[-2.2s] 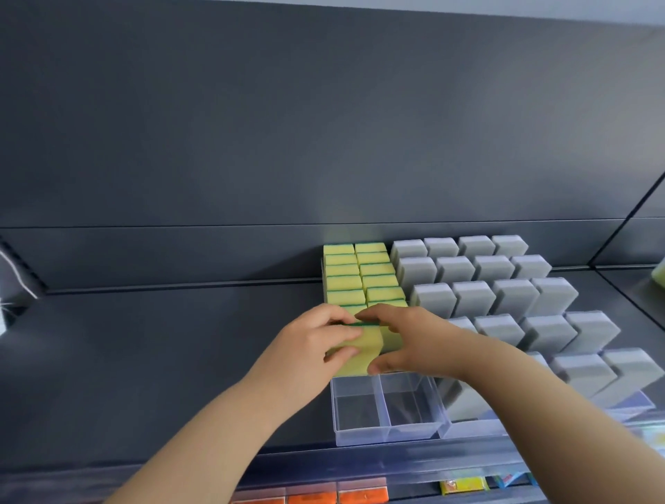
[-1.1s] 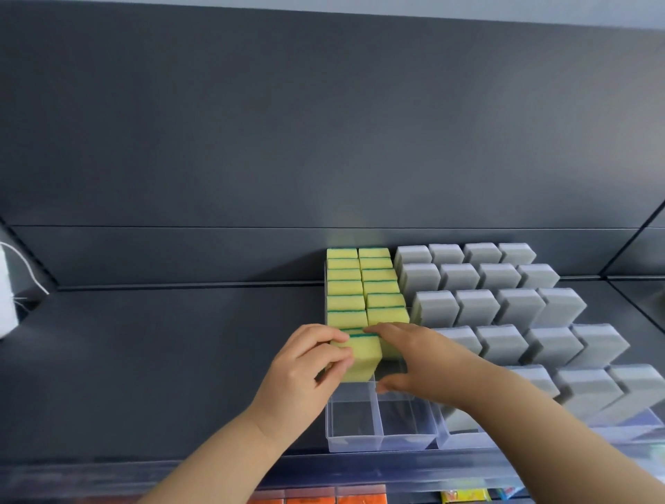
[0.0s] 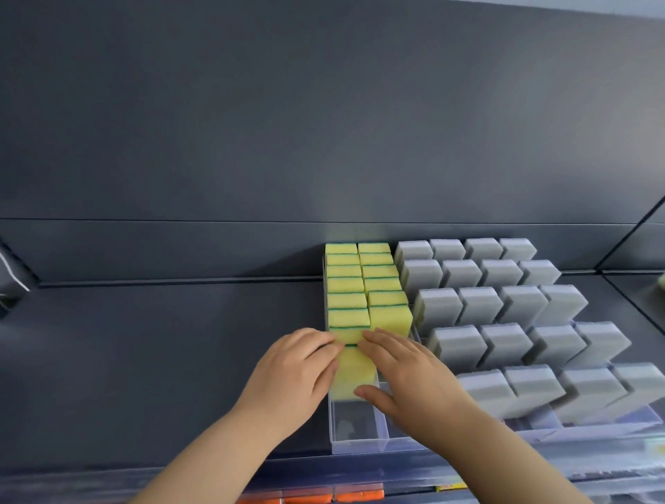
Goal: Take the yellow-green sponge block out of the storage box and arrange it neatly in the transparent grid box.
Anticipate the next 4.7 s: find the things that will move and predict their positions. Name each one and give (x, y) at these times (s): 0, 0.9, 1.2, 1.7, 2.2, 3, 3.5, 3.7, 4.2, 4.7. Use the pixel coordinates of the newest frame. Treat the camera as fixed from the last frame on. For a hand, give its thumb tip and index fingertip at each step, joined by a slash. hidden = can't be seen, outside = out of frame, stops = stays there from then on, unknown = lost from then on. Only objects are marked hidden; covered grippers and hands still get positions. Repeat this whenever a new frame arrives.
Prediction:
left hand: (338, 360)/(344, 347) outside outside outside outside outside outside outside outside outside
right hand: (353, 402)/(358, 362) outside outside outside outside outside outside outside outside outside

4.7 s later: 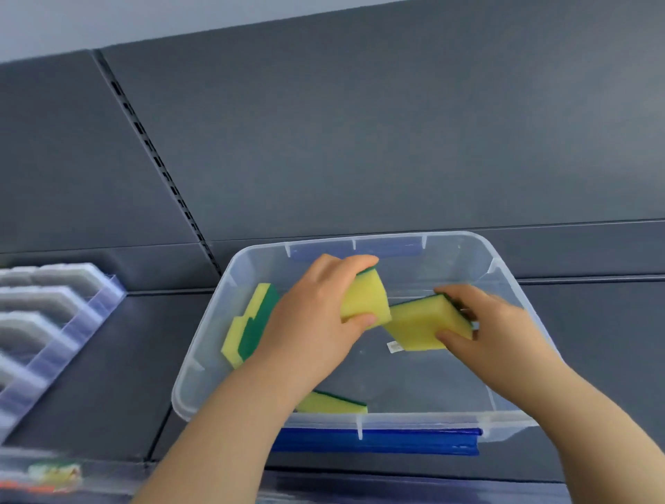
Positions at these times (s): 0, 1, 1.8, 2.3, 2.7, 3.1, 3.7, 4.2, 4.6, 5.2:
yellow-green sponge: (426, 323) outside outside outside outside outside outside outside stops
yellow-green sponge: (363, 297) outside outside outside outside outside outside outside outside outside
left hand: (378, 310)/(379, 254) outside outside outside outside outside outside outside outside outside
right hand: (437, 328)/(428, 285) outside outside outside outside outside outside outside outside outside

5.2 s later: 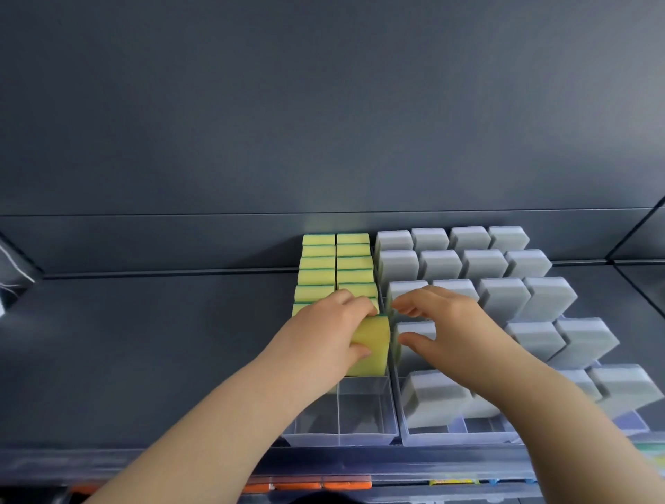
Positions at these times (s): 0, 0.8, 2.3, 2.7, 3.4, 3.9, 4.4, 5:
yellow-green sponge: (368, 346) (366, 360) (366, 371) stops
left hand: (377, 338)/(383, 299) (364, 365)/(358, 347) outside/(416, 455) outside outside outside outside outside
right hand: (395, 329)/(387, 297) (385, 334)/(369, 304) outside/(513, 460) outside outside outside outside outside

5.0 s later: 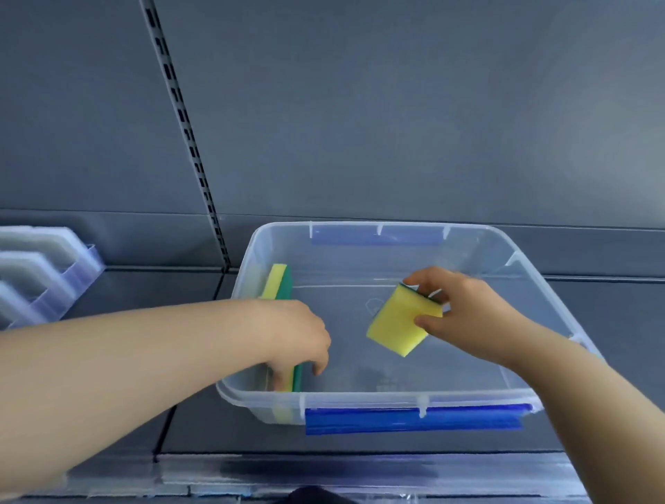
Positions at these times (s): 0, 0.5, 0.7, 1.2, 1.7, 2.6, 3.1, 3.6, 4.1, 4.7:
yellow-green sponge: (404, 320) (426, 333) (421, 333) (481, 282) outside outside outside outside outside outside
yellow-green sponge: (286, 381) (341, 346) (339, 339) (369, 279) outside outside outside outside outside outside
left hand: (281, 385)/(319, 368) (333, 339)/(352, 340) (334, 323)/(355, 319) (377, 295)/(385, 260) outside outside outside outside outside outside
right hand: (414, 314)/(400, 280) (438, 321)/(416, 288) (424, 326)/(418, 294) (467, 294)/(486, 259) (63, 467)/(38, 433) outside outside outside outside outside

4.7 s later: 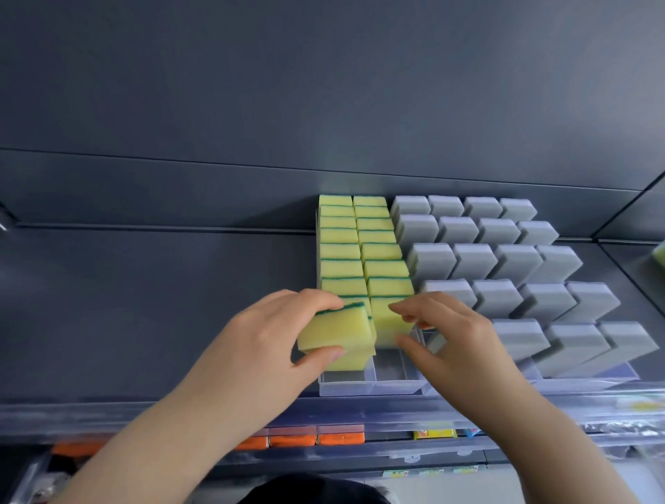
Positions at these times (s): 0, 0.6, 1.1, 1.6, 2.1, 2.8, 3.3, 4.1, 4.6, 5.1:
yellow-green sponge: (337, 329) (353, 353) (351, 364) hidden hidden hidden hidden hidden hidden hidden
yellow-green sponge: outside outside outside outside outside outside outside outside (629, 272) (658, 258)
left hand: (346, 354)/(347, 303) (360, 361)/(362, 303) (347, 358)/(343, 349) (423, 328)/(429, 300) outside outside outside outside outside outside
right hand: (399, 339)/(387, 310) (386, 357)/(372, 322) (361, 393)/(355, 349) (457, 353)/(452, 314) outside outside outside outside outside outside

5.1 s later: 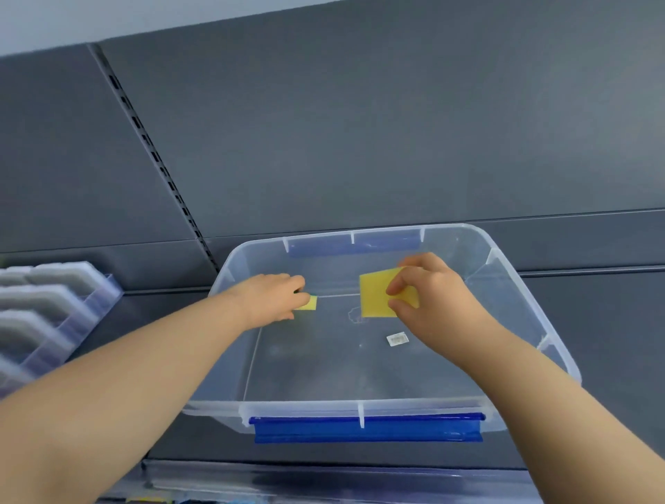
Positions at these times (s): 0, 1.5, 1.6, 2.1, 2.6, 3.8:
yellow-green sponge: (387, 293) outside outside outside outside outside
yellow-green sponge: (303, 302) outside outside outside outside outside
left hand: (293, 309)/(294, 296) outside outside outside outside outside
right hand: (393, 299)/(387, 292) outside outside outside outside outside

